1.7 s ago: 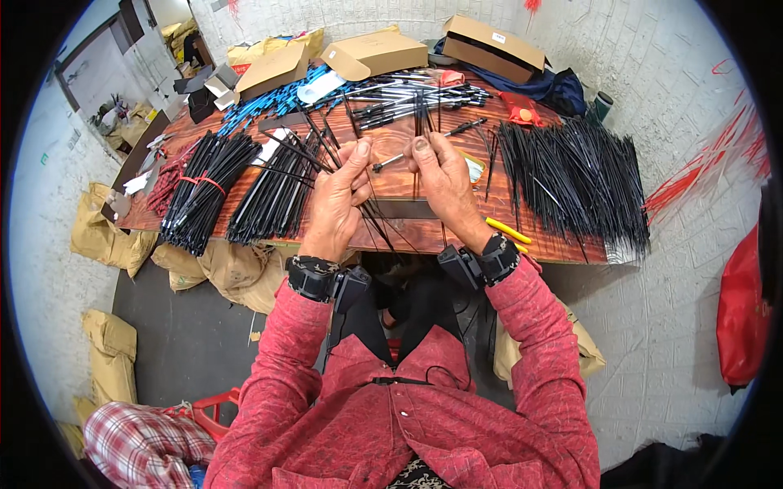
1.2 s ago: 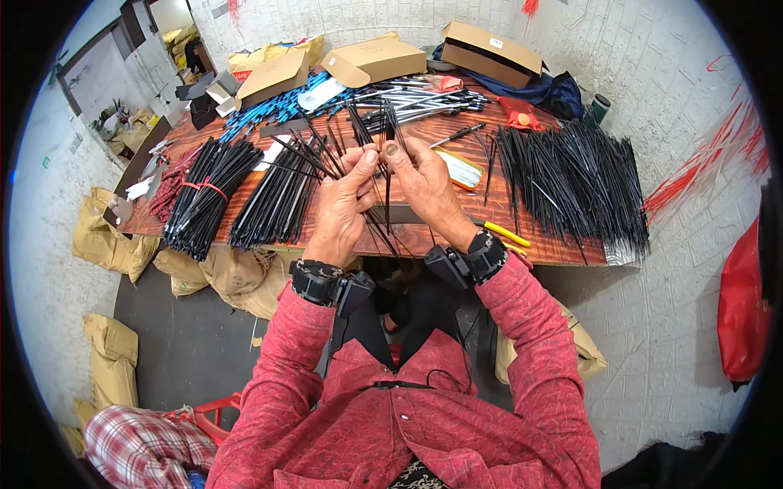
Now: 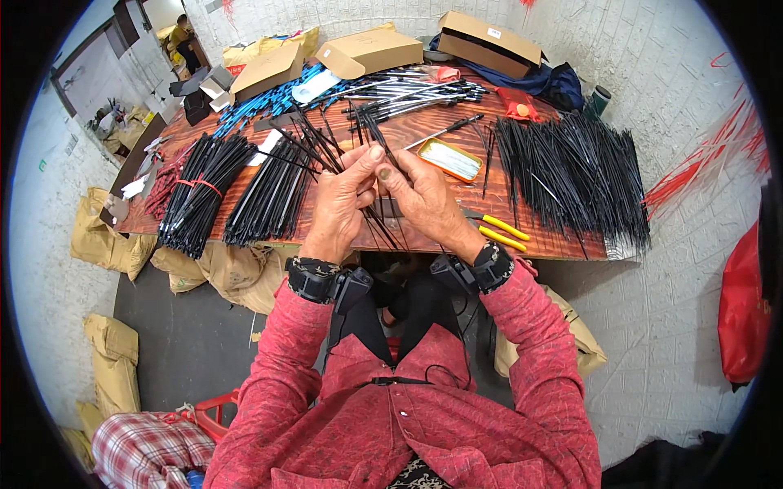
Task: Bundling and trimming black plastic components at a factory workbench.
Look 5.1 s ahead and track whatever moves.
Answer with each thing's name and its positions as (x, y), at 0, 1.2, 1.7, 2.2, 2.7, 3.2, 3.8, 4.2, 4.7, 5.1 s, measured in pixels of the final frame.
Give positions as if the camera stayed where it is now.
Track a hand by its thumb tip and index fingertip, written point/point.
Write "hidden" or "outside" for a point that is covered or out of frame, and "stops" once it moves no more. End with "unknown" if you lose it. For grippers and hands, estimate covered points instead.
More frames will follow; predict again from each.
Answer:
bunch of black umbrella ribs: (365, 174) (368, 175) (371, 167) (355, 176) (368, 180) (375, 177) (382, 170) (389, 168) (373, 170) (375, 166)
left hand: (374, 149)/(379, 149) (381, 155)/(385, 155) (366, 146)/(384, 155) (332, 131)/(363, 136) (335, 134)/(371, 134) (353, 142)/(381, 145) (363, 152)/(369, 140) (315, 140)/(321, 131) (322, 137)/(323, 140) (319, 140)/(328, 135)
right hand: (382, 171)/(382, 168) (397, 158)/(389, 180) (397, 156)/(393, 173) (410, 146)/(400, 164) (368, 196)/(368, 190) (373, 188)/(373, 190) (381, 178)/(379, 179) (387, 177)/(389, 178) (374, 191)/(380, 188) (378, 181)/(379, 186)

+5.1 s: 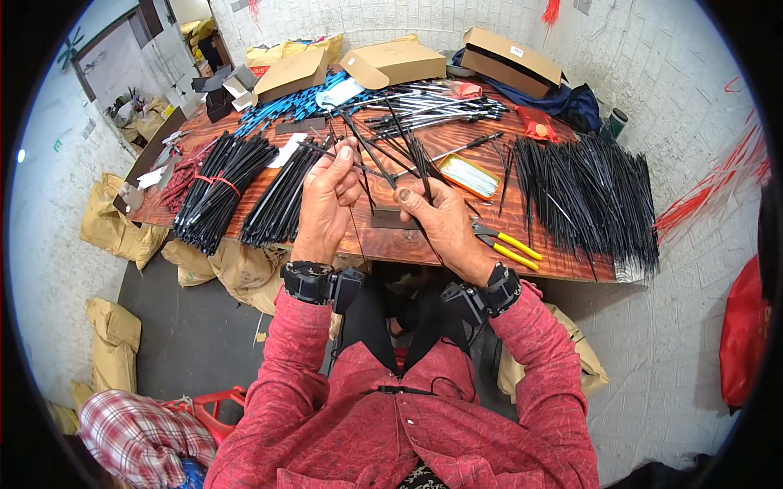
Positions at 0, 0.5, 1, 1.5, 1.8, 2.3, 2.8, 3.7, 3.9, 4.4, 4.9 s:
bunch of black umbrella ribs: (399, 177) (400, 180) (397, 185) (399, 193) (400, 196) (402, 176) (390, 183) (442, 176) (441, 179) (405, 174) (413, 167)
left hand: (346, 148)/(354, 143) (342, 149)/(344, 143) (358, 156)/(346, 155) (362, 154)/(351, 152) (365, 161)/(358, 159) (375, 154)/(368, 151) (362, 147)/(349, 144) (271, 130)/(272, 126) (194, 145)/(199, 138) (333, 148)/(336, 143) (358, 154)/(367, 154)
right hand: (401, 192)/(401, 197) (400, 195)/(401, 198) (398, 201)/(401, 200) (399, 194)/(393, 202) (403, 188)/(394, 205) (400, 189)/(397, 198) (398, 194)/(398, 211) (423, 178)/(415, 185) (427, 177)/(421, 187) (405, 167)/(394, 179) (418, 164)/(403, 175)

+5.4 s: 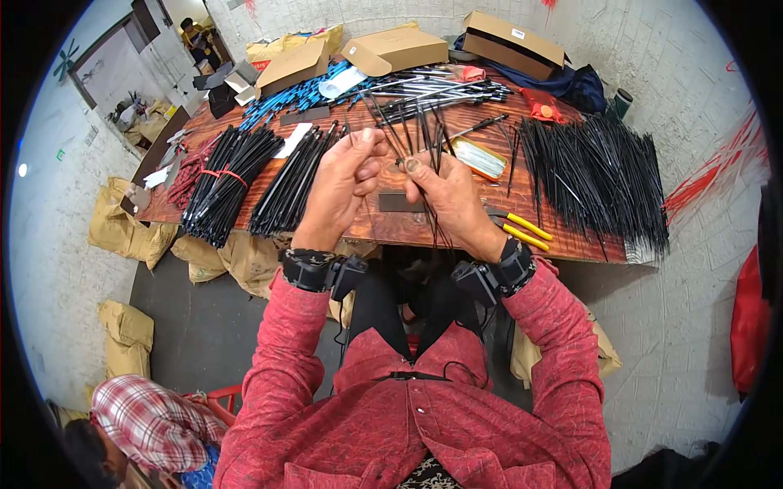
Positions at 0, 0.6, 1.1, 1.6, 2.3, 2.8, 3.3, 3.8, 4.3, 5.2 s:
bunch of black umbrella ribs: (416, 156) (411, 162) (410, 160) (410, 159) (412, 159) (409, 164) (405, 166) (401, 167) (395, 170) (394, 168)
left hand: (366, 132)/(378, 142) (383, 142)/(381, 144) (391, 152)/(389, 154) (387, 146)/(385, 150) (377, 145)/(375, 149) (396, 153)/(388, 154) (395, 154)/(397, 157) (395, 155)/(399, 158) (391, 156)/(387, 157) (393, 147)/(387, 148)
right hand: (408, 162)/(404, 169) (405, 172)/(402, 179) (403, 168)/(398, 181) (406, 168)/(403, 182) (411, 165)/(404, 175) (403, 170)/(397, 182) (400, 175)/(400, 186) (401, 174)/(397, 187) (399, 172)/(387, 201) (406, 144)/(395, 180)

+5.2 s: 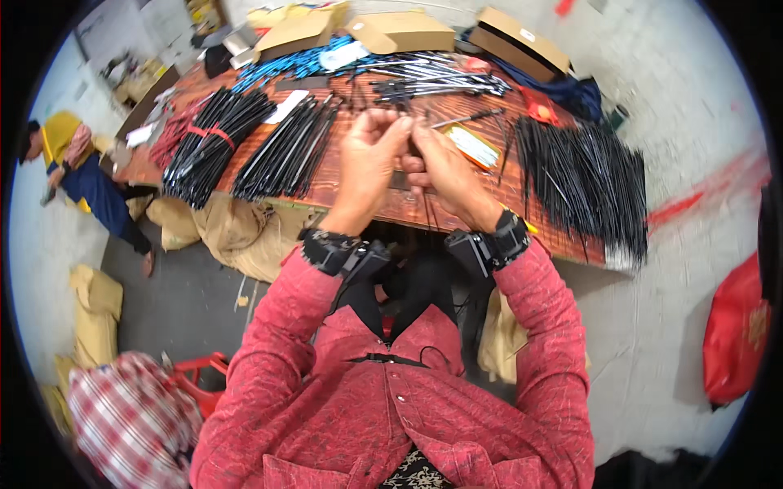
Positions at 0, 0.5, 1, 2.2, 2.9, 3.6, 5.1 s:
bunch of black umbrella ribs: (404, 141) (418, 118) (400, 129) (390, 178) (397, 153) (421, 158) (413, 199)
left hand: (407, 119)/(399, 120) (409, 105)/(425, 107) (392, 110)/(413, 109) (414, 111)/(437, 93) (396, 190)/(377, 142) (436, 148)/(446, 135) (419, 184)/(437, 158)
right hand: (420, 119)/(402, 153) (430, 115)/(429, 130) (413, 115)/(400, 128) (397, 157)/(394, 185) (419, 132)/(407, 158) (420, 201)/(406, 213) (409, 187)/(413, 170)

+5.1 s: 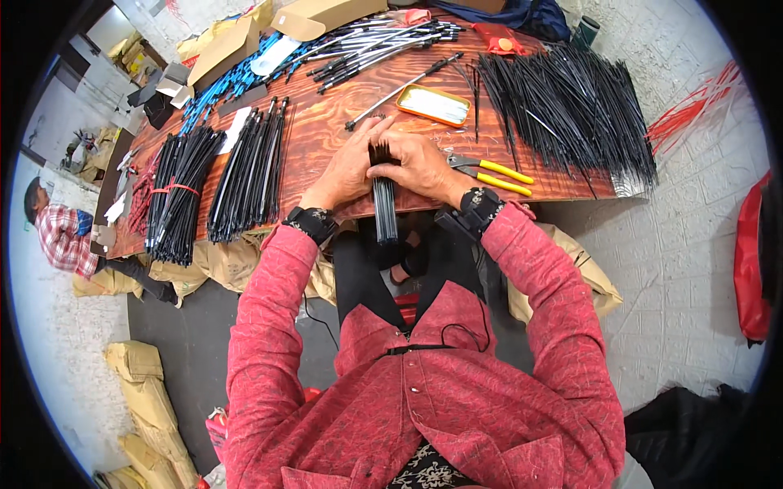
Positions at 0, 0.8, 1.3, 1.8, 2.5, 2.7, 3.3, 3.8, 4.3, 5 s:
bunch of black umbrella ribs: (384, 186) (380, 179) (382, 178) (383, 172) stops
left hand: (386, 166)/(397, 132) (371, 154)/(379, 137) (373, 155)/(379, 141) (375, 149)/(380, 136) (380, 151)/(384, 137) (382, 150)/(385, 137) (386, 148)/(387, 137) (388, 143)/(389, 132) (389, 143)/(391, 131) (392, 147)/(395, 138)
right hand: (374, 176)/(373, 155) (374, 172)/(385, 156) (372, 169)/(383, 153) (420, 117)/(418, 112) (436, 100)/(438, 95) (432, 92)/(434, 87) (405, 136)/(401, 131) (409, 128)/(402, 123) (413, 130)/(402, 124) (414, 133)/(408, 125)

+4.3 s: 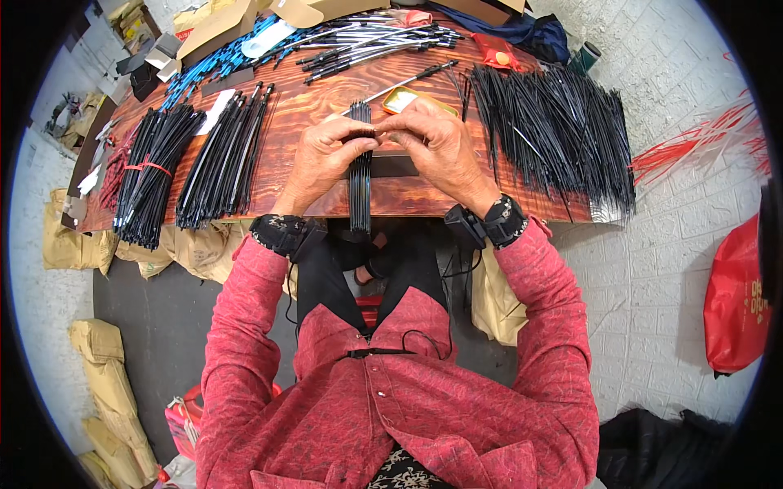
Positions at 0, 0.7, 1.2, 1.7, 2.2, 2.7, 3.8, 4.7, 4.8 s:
bunch of black umbrella ribs: (360, 172) (363, 174) (366, 174) (367, 173) (368, 173) (371, 176) (369, 191) (358, 205) (362, 204)
thin metal wire: (377, 134) (379, 137) (378, 140) (374, 137) (374, 139) hidden (364, 157) (351, 176) (355, 173)
left hand: (370, 145)/(374, 133) (373, 149)/(377, 141) (377, 151)/(381, 140) (377, 149)/(382, 138) (377, 151)/(383, 138) (381, 144)/(385, 137) (378, 185)/(380, 179) (363, 205)/(368, 198) (365, 205)/(370, 198)
right hand: (397, 135)/(387, 128) (397, 139)/(392, 130) (391, 143)/(391, 134) (391, 139)/(394, 133) (394, 139)/(396, 132) (383, 136)/(382, 124) (394, 151)/(391, 141) (361, 131)/(349, 130) (383, 108)/(377, 104)

